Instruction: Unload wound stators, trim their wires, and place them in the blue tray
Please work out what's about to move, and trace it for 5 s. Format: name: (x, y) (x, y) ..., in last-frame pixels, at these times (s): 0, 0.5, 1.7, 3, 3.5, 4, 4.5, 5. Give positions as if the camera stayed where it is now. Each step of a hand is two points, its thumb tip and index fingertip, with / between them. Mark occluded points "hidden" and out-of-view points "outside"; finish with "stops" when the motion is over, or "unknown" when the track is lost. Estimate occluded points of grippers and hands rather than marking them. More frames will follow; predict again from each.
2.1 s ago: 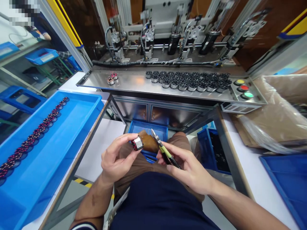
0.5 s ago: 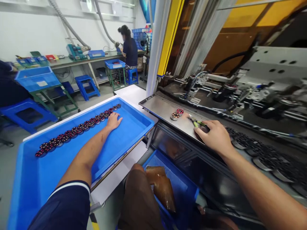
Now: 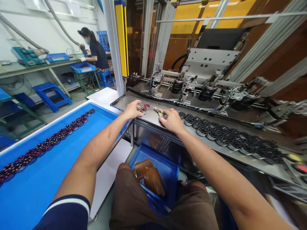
copper-wound stator: (143, 111) (130, 110) outside outside outside outside outside outside
left hand: (142, 113)/(142, 102) (134, 108)/(128, 101) outside/(203, 228) outside/(204, 219) outside outside/(207, 225) outside/(198, 227) outside/(195, 220)
right hand: (160, 115)/(161, 112) (160, 117)/(160, 114) outside outside outside outside outside outside/(209, 229)

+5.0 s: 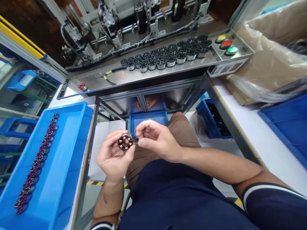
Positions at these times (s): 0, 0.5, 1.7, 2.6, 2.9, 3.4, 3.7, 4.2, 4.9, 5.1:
copper-wound stator: (126, 142) (131, 142) (134, 147) (132, 146) (133, 143) (134, 136) (135, 143) (137, 139) (139, 143) (139, 143)
left hand: (135, 142)/(123, 134) (140, 142)/(129, 132) (143, 151)/(138, 134) (147, 150)/(127, 136) (145, 156)/(129, 128) (128, 151)/(132, 131) (118, 162)/(121, 136) (139, 151)/(136, 136) (143, 144)/(129, 139) (143, 145)/(130, 140)
right hand: (135, 141)/(138, 133) (142, 136)/(144, 140) (144, 161)/(137, 145) (143, 143)/(142, 147) (142, 138)/(143, 145) (144, 133)/(145, 140) (143, 134)/(146, 142) (146, 135)/(148, 143) (139, 131)/(147, 139) (139, 131)/(147, 140)

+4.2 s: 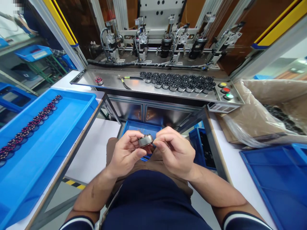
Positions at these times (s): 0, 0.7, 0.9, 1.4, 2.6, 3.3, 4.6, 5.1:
copper-wound stator: (145, 141) (144, 145) (144, 145) (144, 149) (144, 145) (143, 144) (144, 135) (142, 134)
left hand: (145, 151)/(143, 138) (146, 147)/(141, 138) (145, 148)/(141, 139) (136, 138)/(148, 150) (125, 137)/(135, 128) (128, 128)/(145, 135) (147, 142)/(139, 125) (145, 144)/(136, 131)
right hand: (154, 139)/(155, 146) (149, 135)/(150, 144) (148, 135)/(150, 145) (152, 149)/(152, 151) (151, 140)/(152, 145) (151, 136)/(153, 143) (154, 129)/(156, 139) (144, 143)/(146, 150)

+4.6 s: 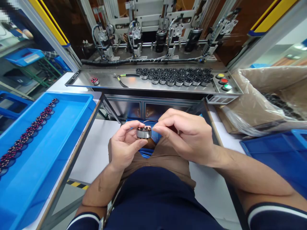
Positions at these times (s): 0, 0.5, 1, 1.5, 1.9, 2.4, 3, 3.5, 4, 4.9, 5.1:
copper-wound stator: (144, 132) (142, 131) (149, 134) (154, 135) (148, 136) (145, 135) (141, 139) (118, 138) (99, 129) (127, 130) (132, 131)
green and black wire cutters: (122, 78) (122, 78) (122, 78) (122, 78) (122, 78) (122, 78) (122, 78) (122, 78) (129, 95) (153, 146) (153, 150)
left hand: (147, 139)/(139, 123) (145, 141)/(136, 129) (152, 148)/(145, 135) (148, 138)/(143, 123) (152, 143)/(147, 126) (150, 141)/(146, 126) (144, 145)/(146, 133) (123, 142)/(118, 130) (95, 127)/(98, 123) (133, 136)/(127, 121) (137, 137)/(131, 123)
right hand: (154, 126)/(157, 136) (144, 141)/(147, 147) (156, 141)/(144, 137) (152, 139)/(156, 128) (154, 145)/(153, 135) (163, 132)/(164, 137) (157, 134)/(161, 130) (132, 102)/(133, 100) unknown

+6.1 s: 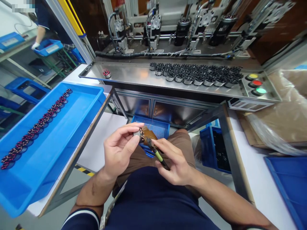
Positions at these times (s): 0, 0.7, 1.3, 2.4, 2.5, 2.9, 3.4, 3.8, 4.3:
copper-wound stator: (139, 135) (139, 136) (137, 136) (136, 137) (136, 137) (135, 137) (127, 136) (118, 134) (121, 135)
green and black wire cutters: (158, 155) (156, 152) (160, 141) (157, 157) (157, 156) (156, 155) (163, 146) (162, 147) (153, 143)
left hand: (139, 136)/(140, 129) (140, 139)/(141, 131) (141, 144)/(133, 125) (137, 143)/(134, 130) (137, 143)/(133, 130) (136, 143)/(132, 129) (128, 143)/(117, 122) (111, 137)/(118, 119) (113, 143)/(116, 124)
right hand: (158, 159)/(150, 140) (156, 156)/(148, 136) (159, 148)/(153, 129) (161, 174)/(147, 147) (160, 173)/(145, 147) (158, 169)/(143, 147) (161, 156)/(155, 135) (161, 156)/(155, 139) (155, 148)/(149, 137)

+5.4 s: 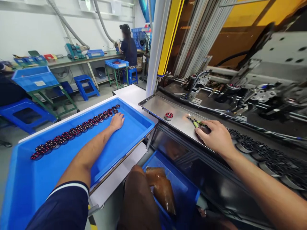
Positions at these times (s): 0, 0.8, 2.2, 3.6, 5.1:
green and black wire cutters: (197, 124) (198, 124) (232, 151) stops
left hand: (127, 117)/(125, 113) (164, 112)/(167, 103) unknown

